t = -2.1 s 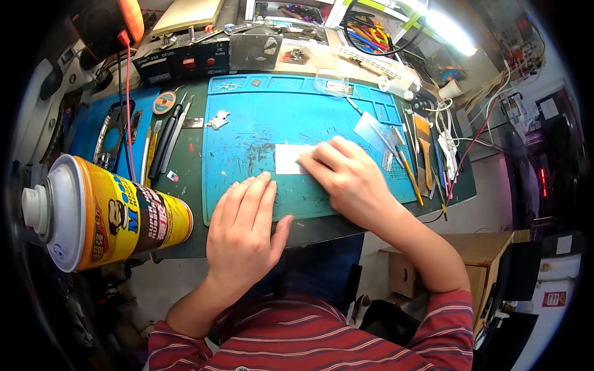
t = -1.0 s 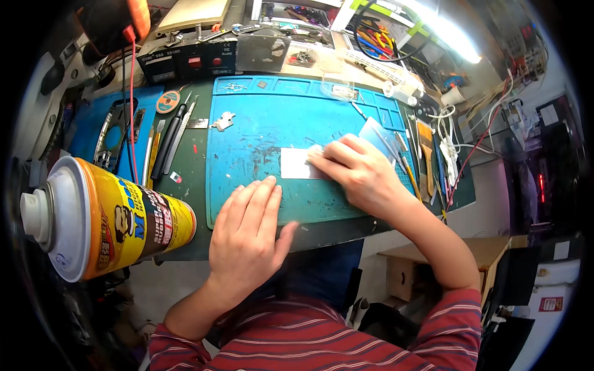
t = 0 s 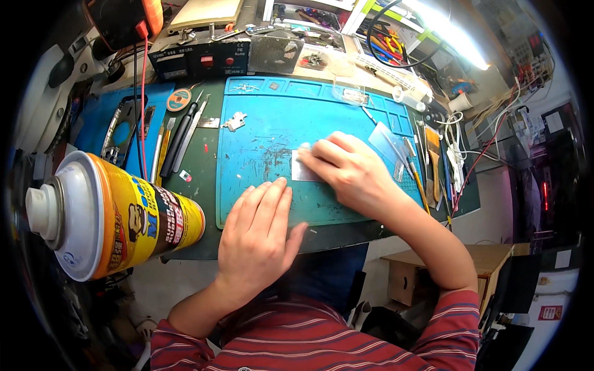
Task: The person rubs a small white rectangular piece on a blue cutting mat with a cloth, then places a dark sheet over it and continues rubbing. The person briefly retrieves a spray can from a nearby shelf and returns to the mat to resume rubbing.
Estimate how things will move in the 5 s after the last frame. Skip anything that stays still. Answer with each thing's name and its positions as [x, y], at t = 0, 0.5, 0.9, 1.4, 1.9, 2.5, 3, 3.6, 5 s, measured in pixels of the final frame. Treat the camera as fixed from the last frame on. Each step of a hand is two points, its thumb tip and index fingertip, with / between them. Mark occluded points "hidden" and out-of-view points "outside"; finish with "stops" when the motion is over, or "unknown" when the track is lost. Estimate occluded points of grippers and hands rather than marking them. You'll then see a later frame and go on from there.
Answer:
small white wiping cloth: [304, 148] [314, 169] [298, 156] [309, 170] [308, 172] [315, 169] [307, 147] stops
right hand: [321, 174]/[306, 155] [331, 186]/[316, 166] [314, 183]/[300, 160] [326, 190]/[314, 167] [324, 191]/[314, 170] [333, 187]/[318, 165] [323, 172]/[311, 151] [328, 174]/[313, 150] [332, 173]/[312, 149]

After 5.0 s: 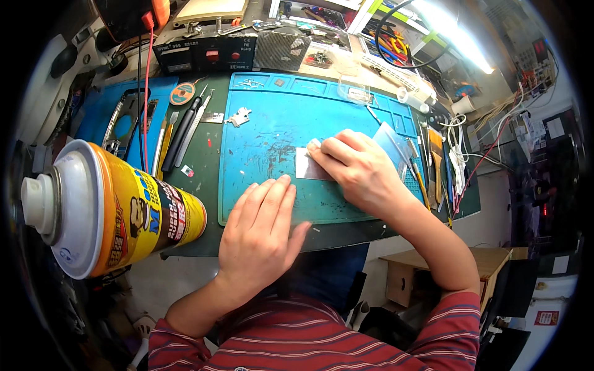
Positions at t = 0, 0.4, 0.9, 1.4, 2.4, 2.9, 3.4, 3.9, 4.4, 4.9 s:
small white wiping cloth: [314, 145] [329, 151] [303, 146] [303, 146] [300, 145] [300, 144] [300, 145] [298, 144] [298, 148] [306, 147]
right hand: [335, 171]/[316, 147] [339, 173]/[327, 152] [321, 172]/[306, 148] [320, 173]/[307, 150] [316, 172]/[307, 150] [314, 173]/[306, 150] [314, 173]/[306, 150] [312, 174]/[305, 152] [310, 181]/[301, 156] [317, 182]/[306, 155]

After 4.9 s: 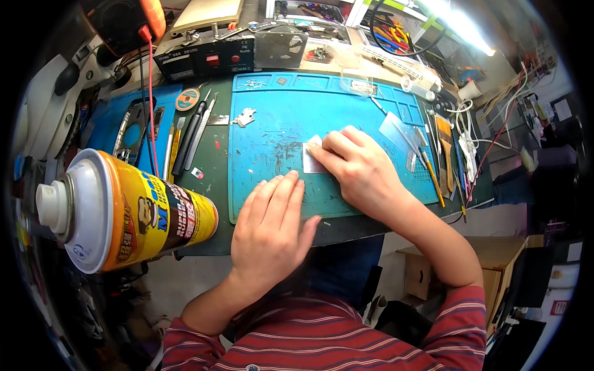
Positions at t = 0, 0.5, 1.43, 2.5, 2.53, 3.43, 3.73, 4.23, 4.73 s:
small white rectangular sheet: [314, 163] [314, 163] [314, 163] [314, 163] [314, 163] [314, 163] [314, 163] [327, 162] [324, 164]
small white wiping cloth: [314, 142] [336, 144] [337, 137] [325, 196] [323, 197] [364, 165] [344, 170] [348, 176] [351, 165]
left hand: [309, 218]/[300, 182] [307, 220]/[297, 184] [299, 215]/[293, 182] [304, 203]/[291, 151] [311, 202]/[296, 149] [301, 186]/[302, 152] [304, 198]/[303, 160] [325, 212]/[327, 174] [321, 215]/[325, 176]
right hand: [327, 176]/[314, 150] [352, 173]/[336, 151] [351, 165]/[341, 142] [345, 205]/[317, 192] [343, 207]/[314, 194] [372, 168]/[371, 159] [358, 178]/[348, 163] [366, 195]/[352, 169] [361, 189]/[351, 162]

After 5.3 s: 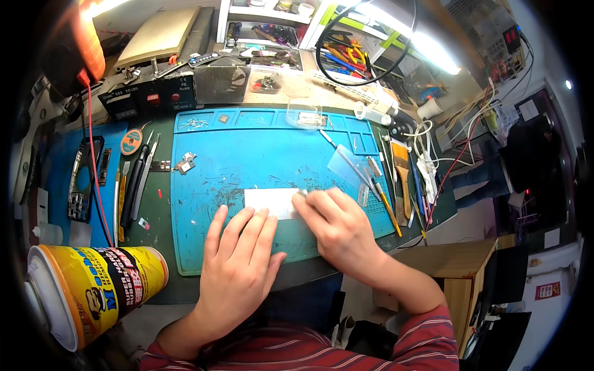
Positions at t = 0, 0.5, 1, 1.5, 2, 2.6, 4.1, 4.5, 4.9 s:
small white rectangular sheet: [272, 202] [271, 205] [271, 205] hidden hidden [273, 205] [244, 210] [255, 222] [261, 223]
small white wiping cloth: [302, 194] [295, 196] [292, 189] [283, 187] [287, 188] [299, 191] [338, 201] [268, 196] [276, 198]
right hand: [310, 223]/[300, 194] [313, 216]/[291, 192] [312, 208]/[288, 189] [308, 208]/[282, 191] [309, 206]/[286, 188] [319, 206]/[296, 190] [349, 212]/[335, 194] [285, 219]/[268, 199] [294, 227]/[272, 201]

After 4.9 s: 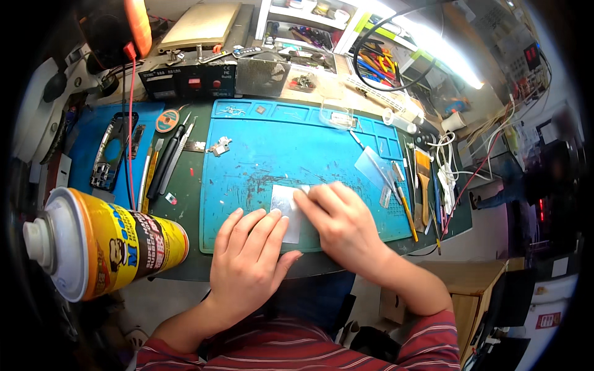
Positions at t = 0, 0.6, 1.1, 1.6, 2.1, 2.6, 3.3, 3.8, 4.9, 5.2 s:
small white rectangular sheet: [287, 211] [288, 213] [289, 214] [288, 213] [289, 219] [291, 222] [291, 225] [291, 220] stops
small white wiping cloth: [303, 190] [303, 197] [305, 195] [306, 197] [278, 190] [279, 188] [279, 191] [283, 198] [282, 191] [285, 193]
right hand: [317, 220]/[300, 192] [318, 221]/[301, 194] [320, 219]/[302, 193] [320, 223]/[306, 193] [301, 215]/[279, 190] [294, 214]/[281, 187] [291, 218]/[279, 189] [293, 222]/[283, 193] [293, 217]/[282, 188] [294, 217]/[283, 189]

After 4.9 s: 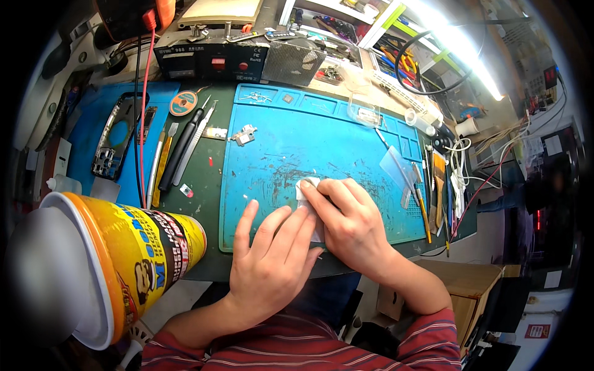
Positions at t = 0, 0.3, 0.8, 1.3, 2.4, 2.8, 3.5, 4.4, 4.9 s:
small white wiping cloth: [307, 185] [311, 188] [310, 185] [309, 185] [320, 186] [328, 198] [328, 198] [333, 190] [341, 188]
right hand: [316, 213]/[308, 182] [317, 213]/[309, 184] [317, 214]/[309, 183] [319, 214]/[310, 184] [333, 215]/[319, 187] [342, 220]/[329, 190] [341, 220]/[331, 190] [343, 218]/[334, 189] [357, 213]/[344, 183]

